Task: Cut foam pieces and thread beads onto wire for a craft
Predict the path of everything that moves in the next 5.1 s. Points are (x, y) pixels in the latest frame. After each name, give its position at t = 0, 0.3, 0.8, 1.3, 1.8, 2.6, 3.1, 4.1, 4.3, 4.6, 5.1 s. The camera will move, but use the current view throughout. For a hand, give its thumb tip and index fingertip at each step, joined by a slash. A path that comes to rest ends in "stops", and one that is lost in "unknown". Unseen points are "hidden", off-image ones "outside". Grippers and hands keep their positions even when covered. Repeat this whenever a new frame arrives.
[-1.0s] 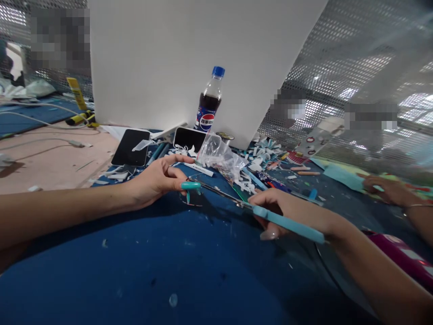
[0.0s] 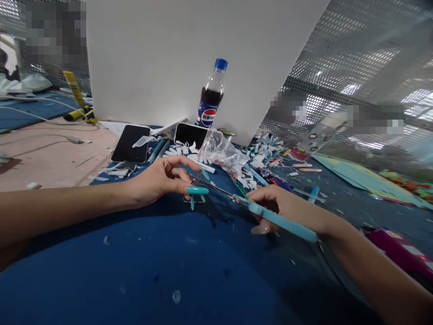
left hand: (196, 190)/(197, 171) (197, 191)/(199, 172) (196, 191)/(200, 176) (197, 195)/(201, 179) (196, 194)/(200, 179) (197, 193)/(201, 179) (197, 194)/(200, 180) (195, 195)/(202, 179) (195, 194)/(202, 174) stops

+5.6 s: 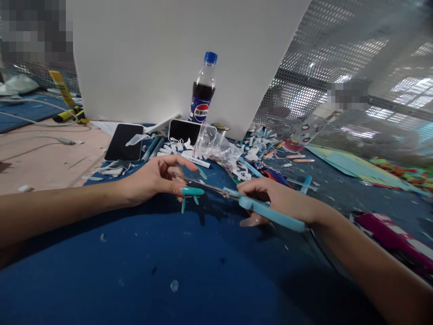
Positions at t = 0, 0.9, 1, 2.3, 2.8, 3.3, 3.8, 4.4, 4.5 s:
light blue scissors: (240, 199) (236, 199) (237, 200) (239, 206) (237, 205) (236, 206) (237, 198) (237, 174) (231, 176)
thin metal wire: (186, 192) (186, 193) (187, 193) hidden hidden hidden hidden (176, 187) (178, 191)
left hand: (188, 190)/(194, 171) (189, 188)/(194, 172) (190, 186)/(195, 171) (182, 192)/(190, 172) (181, 188)/(191, 169) (180, 188)/(192, 169) (180, 189)/(192, 167) (184, 172)/(180, 168) (183, 174)/(180, 170)
right hand: (238, 222)/(247, 214) (235, 219)/(249, 216) (236, 219)/(247, 218) (233, 224)/(247, 220) (232, 221)/(248, 218) (232, 223)/(248, 221) (231, 212)/(247, 216) (239, 178)/(238, 177) (235, 183)/(236, 179)

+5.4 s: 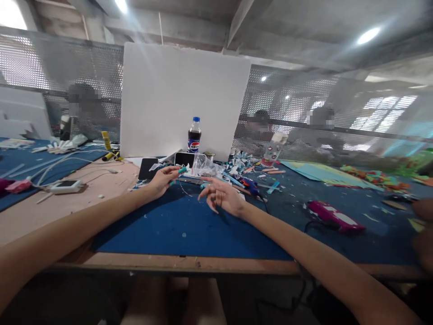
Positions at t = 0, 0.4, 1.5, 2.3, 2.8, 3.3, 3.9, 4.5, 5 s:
thin metal wire: (181, 186) (190, 191) (206, 176) (219, 181) (219, 180) (220, 180) (217, 177) (205, 186) (204, 187)
cluster of white foam pieces: hidden hidden hidden hidden (168, 172) (165, 171) (171, 173) (193, 191) (197, 195)
left hand: (182, 173)/(181, 169) (188, 187)/(188, 182) (175, 167)/(176, 168) (174, 178)/(177, 172) (169, 170)/(171, 168) (162, 161)/(163, 160) (172, 166)/(173, 165) (190, 186)/(190, 185) (197, 191)/(198, 188)
right hand: (212, 184)/(201, 180) (213, 179)/(194, 183) (215, 180)/(210, 176) (217, 179)/(227, 184) (219, 177)/(228, 180) (221, 178)/(229, 179) (218, 176)/(220, 176) (206, 186)/(206, 191) (205, 186)/(205, 189)

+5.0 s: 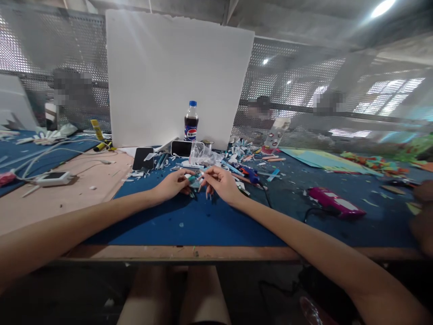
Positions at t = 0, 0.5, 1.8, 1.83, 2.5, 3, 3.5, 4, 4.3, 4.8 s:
thin metal wire: (202, 175) (206, 172) (214, 173) (213, 173) (211, 177) (206, 176) (201, 179) stops
cluster of white foam pieces: (194, 184) (200, 182) (187, 174) (186, 175) (195, 188) stops
left hand: (194, 180)/(196, 177) (196, 187)/(198, 177) (184, 167)/(188, 171) (183, 166)/(188, 173) (196, 193)/(201, 189) (196, 188)/(199, 181) (198, 192)/(199, 184) stops
right hand: (203, 174)/(203, 177) (208, 168)/(209, 175) (213, 168)/(215, 176) (212, 168)/(215, 177) (209, 170)/(218, 179) (206, 172)/(209, 182) (201, 178)/(205, 187) (202, 179)/(207, 189) stops

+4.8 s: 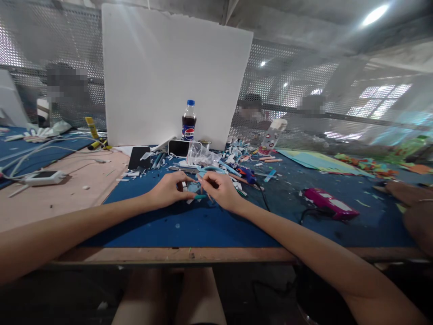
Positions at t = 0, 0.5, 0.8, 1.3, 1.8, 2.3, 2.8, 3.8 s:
left hand: (195, 195)/(195, 183) (196, 195)/(195, 185) (196, 195)/(195, 185) (196, 198)/(196, 187) (195, 200)/(195, 188) (195, 196)/(196, 181) (190, 180)/(194, 172) (188, 178)/(192, 166)
right hand: (201, 181)/(206, 190) (200, 182)/(206, 190) (200, 183)/(205, 191) (198, 189)/(204, 195) (198, 187)/(204, 194) (195, 185)/(199, 194) stops

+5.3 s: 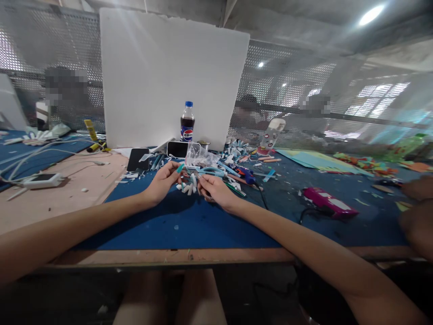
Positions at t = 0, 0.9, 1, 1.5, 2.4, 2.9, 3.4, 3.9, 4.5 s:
thin metal wire: (191, 177) (192, 180) (192, 181) (192, 178) (193, 182) (193, 185) (193, 189) (191, 176) (193, 178)
cluster of white foam pieces: (188, 186) (189, 189) (190, 191) (189, 190) (190, 193) (186, 204) (185, 201) (184, 194) (186, 194)
left hand: (185, 169)/(182, 171) (190, 180)/(190, 171) (191, 182)/(194, 172) (190, 177)/(191, 170) (194, 196)/(193, 177) (193, 200)/(201, 191) (190, 187)/(197, 187) (187, 170)/(185, 180) (189, 173)/(184, 186)
right hand: (196, 175)/(201, 188) (196, 182)/(200, 194) (196, 182)/(196, 195) (196, 178)/(198, 192) (193, 182)/(200, 194) (194, 188)/(196, 200) (188, 189)/(196, 199) (196, 177)/(201, 189) (196, 178)/(203, 190)

